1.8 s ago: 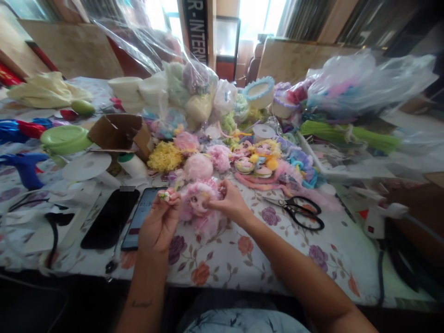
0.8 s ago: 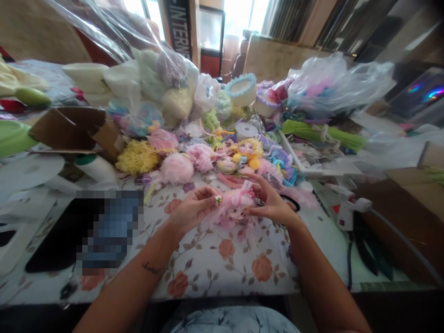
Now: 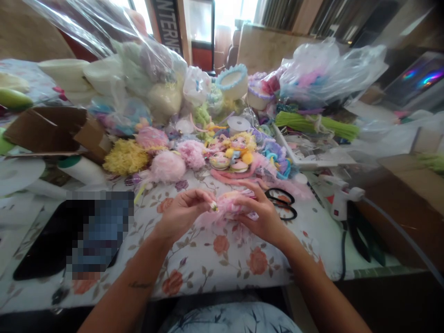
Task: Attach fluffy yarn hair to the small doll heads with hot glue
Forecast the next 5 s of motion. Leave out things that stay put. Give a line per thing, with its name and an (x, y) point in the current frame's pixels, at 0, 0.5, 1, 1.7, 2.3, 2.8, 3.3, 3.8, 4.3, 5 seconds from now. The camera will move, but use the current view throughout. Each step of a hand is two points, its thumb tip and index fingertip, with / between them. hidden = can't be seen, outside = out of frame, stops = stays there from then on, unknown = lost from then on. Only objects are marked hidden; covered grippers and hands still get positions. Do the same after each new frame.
pink-haired plush doll: (229, 208) (229, 204) (233, 203) (235, 202) (235, 201) (231, 206) (228, 207) (228, 207) (228, 204) (231, 204)
left hand: (213, 203)/(210, 203) (221, 197)/(233, 198) (225, 198)/(238, 204) (228, 201)/(240, 203) (225, 198)/(231, 204) (208, 217)/(222, 211) (211, 198)/(220, 198) (215, 195)/(221, 187) (218, 201)/(219, 187) (220, 207)/(225, 192)
right hand: (236, 215)/(233, 206) (234, 211)/(229, 205) (232, 209)/(226, 198) (231, 207)/(230, 198) (234, 213)/(242, 169) (232, 217)/(236, 181) (229, 216)/(239, 175) (231, 210)/(241, 177) (231, 208)/(238, 181) (230, 212)/(232, 192)

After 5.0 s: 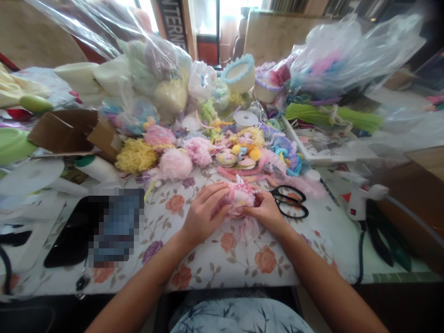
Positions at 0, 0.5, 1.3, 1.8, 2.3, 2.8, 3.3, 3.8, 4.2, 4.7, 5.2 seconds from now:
pink-haired plush doll: (238, 202) (239, 201) (239, 202) (233, 204) (232, 201) (228, 196) (227, 199) (234, 194) stops
blue-edged smartphone: (118, 226) (118, 226) (118, 226) (118, 226) (118, 226) (118, 226) (118, 226) (118, 226) (120, 220) (124, 215) (127, 211)
left hand: (227, 205)/(232, 190) (235, 210)/(232, 182) (230, 209)/(234, 187) (217, 192)/(215, 174) (227, 191)/(219, 181) (222, 190)/(209, 178) (212, 185)/(210, 187) (183, 200)/(170, 182) (137, 227)/(96, 221) (140, 218)/(102, 210) (142, 216)/(107, 207)
right hand: (237, 210)/(239, 189) (237, 211)/(238, 188) (237, 210)/(238, 188) (239, 204)/(240, 181) (235, 200)/(243, 176) (232, 202)/(232, 186) (231, 205)/(232, 190) (237, 197)/(235, 187) stops

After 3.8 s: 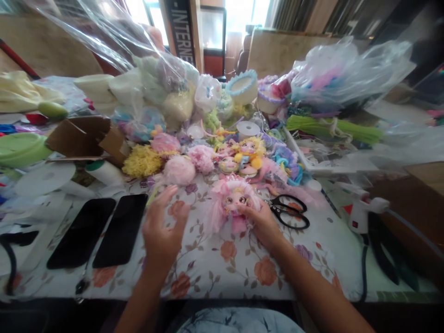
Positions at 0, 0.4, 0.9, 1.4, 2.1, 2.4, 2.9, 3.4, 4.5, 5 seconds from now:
black smartphone: (83, 232) (83, 232) (83, 232) (83, 232) (87, 226) (91, 224) (96, 220) (92, 226) (87, 226) (81, 232)
blue-edged smartphone: (121, 229) (124, 224) (128, 218) (131, 215) (130, 220) stops
left hand: (186, 206)/(175, 188) (140, 231)/(101, 223) (143, 222)/(108, 213) (145, 220)/(113, 210) (115, 224)/(73, 217) unknown
right hand: (239, 205)/(236, 195) (240, 205)/(237, 194) (239, 205)/(237, 195) (239, 204)/(237, 193) (240, 205)/(237, 193) (240, 204)/(238, 192) (240, 204)/(238, 194) (240, 204)/(238, 192) (240, 202)/(239, 188) (234, 201)/(237, 183)

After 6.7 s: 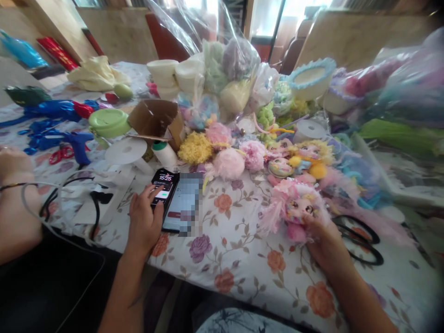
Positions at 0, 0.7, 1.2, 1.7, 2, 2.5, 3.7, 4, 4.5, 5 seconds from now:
pink-haired plush doll: (298, 208) (299, 207) (308, 217) (304, 218) (296, 221) (301, 216) stops
left hand: (160, 202)/(161, 186) (157, 205)/(148, 187) (279, 203)/(273, 186) (305, 222)/(287, 189) (296, 219)/(281, 191) (300, 214)/(285, 187) (282, 198)/(278, 194) (282, 200)/(281, 197) (285, 199)/(278, 188) (282, 198)/(278, 195)
right hand: (303, 212)/(301, 193) (302, 212)/(297, 196) (315, 229)/(308, 203) (316, 235)/(307, 205) (331, 247)/(297, 216) (299, 228)/(294, 209) stops

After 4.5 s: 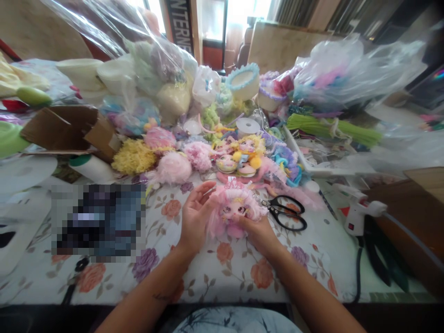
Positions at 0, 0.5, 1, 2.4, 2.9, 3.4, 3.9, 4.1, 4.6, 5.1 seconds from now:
pink-haired plush doll: (234, 209) (233, 209) (234, 207) (233, 208) (233, 211) (232, 214) (232, 216) (230, 218) (233, 212) (231, 211)
left hand: (217, 195)/(214, 186) (216, 195)/(215, 192) (216, 193)/(212, 184) (225, 192)/(217, 178) (244, 203)/(235, 162) (243, 210)/(250, 170) (246, 221)/(256, 183) (249, 212)/(258, 180) (232, 204)/(219, 173) (228, 206)/(218, 178)
right hand: (233, 215)/(232, 201) (231, 216)/(230, 201) (232, 212)/(231, 197) (233, 212)/(233, 196) (231, 216)/(230, 201) (229, 218)/(227, 205) (229, 221)/(227, 212) (229, 222)/(227, 208) (232, 215)/(231, 201) (232, 217)/(231, 200)

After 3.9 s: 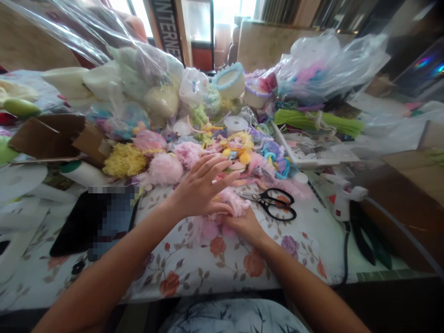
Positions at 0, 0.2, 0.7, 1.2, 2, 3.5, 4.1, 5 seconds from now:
pink-haired plush doll: (221, 210) (219, 212) (222, 206) (220, 206) (218, 205) (207, 193) (200, 192) (199, 192)
left hand: (234, 214)/(240, 177) (236, 205)/(242, 174) (221, 199)/(206, 170) (217, 201)/(207, 176) (214, 199)/(214, 182) unknown
right hand: (219, 216)/(217, 208) (218, 216)/(217, 203) (221, 210)/(221, 196) (220, 212)/(220, 196) (222, 208)/(223, 195) (227, 206)/(220, 205) (213, 195)/(223, 187) (216, 189)/(222, 186)

